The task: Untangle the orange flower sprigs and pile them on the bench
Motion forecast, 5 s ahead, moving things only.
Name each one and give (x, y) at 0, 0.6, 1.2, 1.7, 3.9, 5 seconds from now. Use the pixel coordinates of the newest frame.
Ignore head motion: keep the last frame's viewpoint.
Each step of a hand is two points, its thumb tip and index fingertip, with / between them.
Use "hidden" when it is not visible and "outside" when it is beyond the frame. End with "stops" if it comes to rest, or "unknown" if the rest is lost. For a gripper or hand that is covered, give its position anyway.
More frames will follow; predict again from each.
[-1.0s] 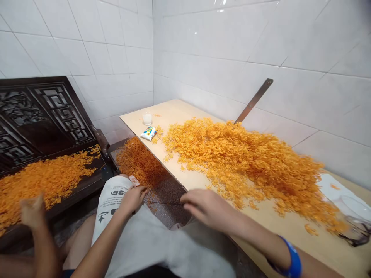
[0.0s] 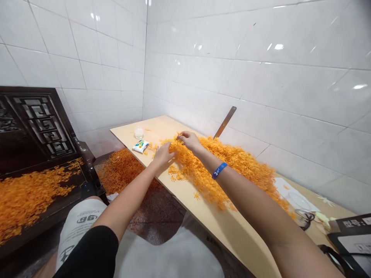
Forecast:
orange flower sprig: (177, 141) (204, 117) (202, 111) (217, 104) (210, 98) (219, 119)
left hand: (175, 151)/(172, 142) (173, 156)/(172, 153) (170, 144)/(170, 146) (175, 148)/(173, 146) (188, 110)/(186, 109) (180, 116)/(176, 115)
right hand: (179, 137)/(177, 139) (212, 106)/(210, 106) (208, 99)/(208, 99) (227, 89)/(229, 88) (205, 103)/(209, 99) (217, 122)/(215, 124)

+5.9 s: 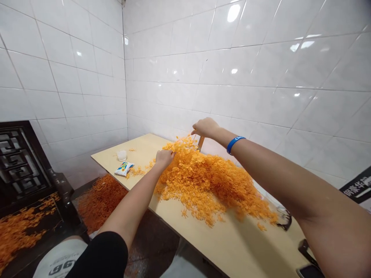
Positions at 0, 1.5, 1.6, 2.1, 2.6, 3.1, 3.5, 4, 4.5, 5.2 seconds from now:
orange flower sprig: (192, 137) (188, 134) (191, 136) (206, 198) (196, 214) (194, 208) (190, 208) (193, 211) (189, 217) (188, 218)
left hand: (177, 153)/(173, 154) (189, 126)/(188, 128) (185, 125)/(184, 126) (180, 151)/(178, 136) (186, 181)/(189, 178) (198, 209)/(199, 200) (189, 202)/(194, 201) (193, 203)/(192, 210) (190, 210)/(193, 216) (188, 206)/(187, 219)
right hand: (191, 135)/(196, 134) (195, 142)/(192, 144) (198, 150)/(196, 154) (211, 184)/(198, 185) (198, 205)/(194, 203) (204, 203)/(194, 206) (193, 210)/(193, 214) (196, 209)/(196, 214) (189, 221)/(193, 226) (188, 226)/(192, 228)

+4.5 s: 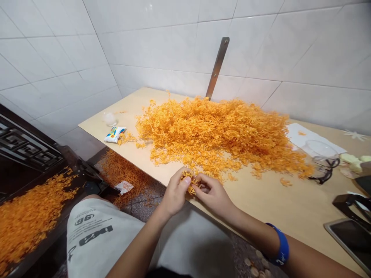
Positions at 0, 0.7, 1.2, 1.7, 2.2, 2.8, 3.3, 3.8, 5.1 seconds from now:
orange flower sprig: (190, 182) (188, 185) (194, 169) (201, 166) (213, 166) (212, 172) (201, 172) (272, 171) (206, 168)
left hand: (190, 176)/(194, 181) (187, 172)/(187, 185) (199, 159)/(192, 171) (195, 153)/(197, 154) (196, 154)/(202, 150) (205, 166)/(205, 166) (198, 164)/(192, 177) unknown
right hand: (190, 186)/(195, 190) (188, 192)/(193, 193) (194, 179)/(199, 193) (207, 165)/(204, 182) (213, 162)/(208, 166) (208, 170)/(203, 174) (207, 170)/(210, 186) (263, 172)/(261, 196) (226, 166)/(224, 182)

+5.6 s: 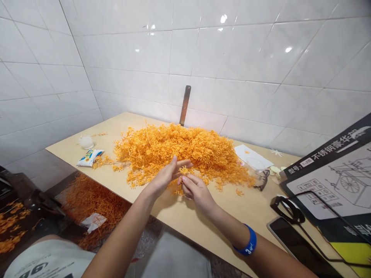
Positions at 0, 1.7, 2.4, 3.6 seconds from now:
right hand: (182, 175)/(181, 186) (162, 212)/(161, 221) (146, 138)/(150, 140) (139, 153)/(143, 151)

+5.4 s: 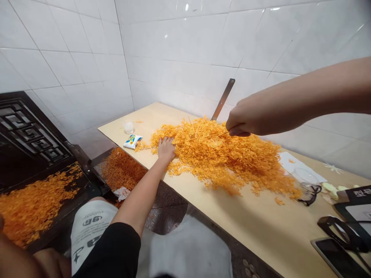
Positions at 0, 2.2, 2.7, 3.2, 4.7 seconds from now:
orange flower sprig: (223, 135) hidden hidden (308, 175) (202, 210)
left hand: (175, 154)/(176, 142) (198, 75)/(197, 83) unknown

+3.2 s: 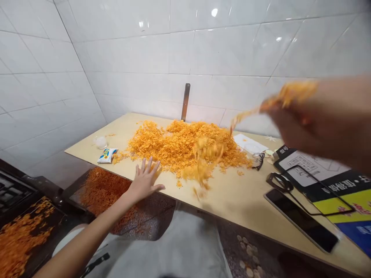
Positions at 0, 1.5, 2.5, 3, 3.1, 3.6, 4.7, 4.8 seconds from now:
orange flower sprig: (223, 143) (180, 196) (189, 193) (180, 194) (177, 191) (177, 190) (187, 204) (182, 203)
left hand: (168, 190)/(165, 166) (184, 162)/(186, 169) (187, 177)/(191, 174) (165, 165)/(170, 169) (171, 165)/(173, 165) (180, 165)/(183, 162) (187, 185)/(190, 178) (185, 184)/(187, 180)
right hand: (261, 126)/(278, 140) (186, 178)/(192, 190) (189, 172)/(189, 182) (190, 177)/(194, 186) (191, 173)/(192, 183) (192, 174)/(188, 185) (190, 182)/(186, 187) (189, 182)/(185, 187)

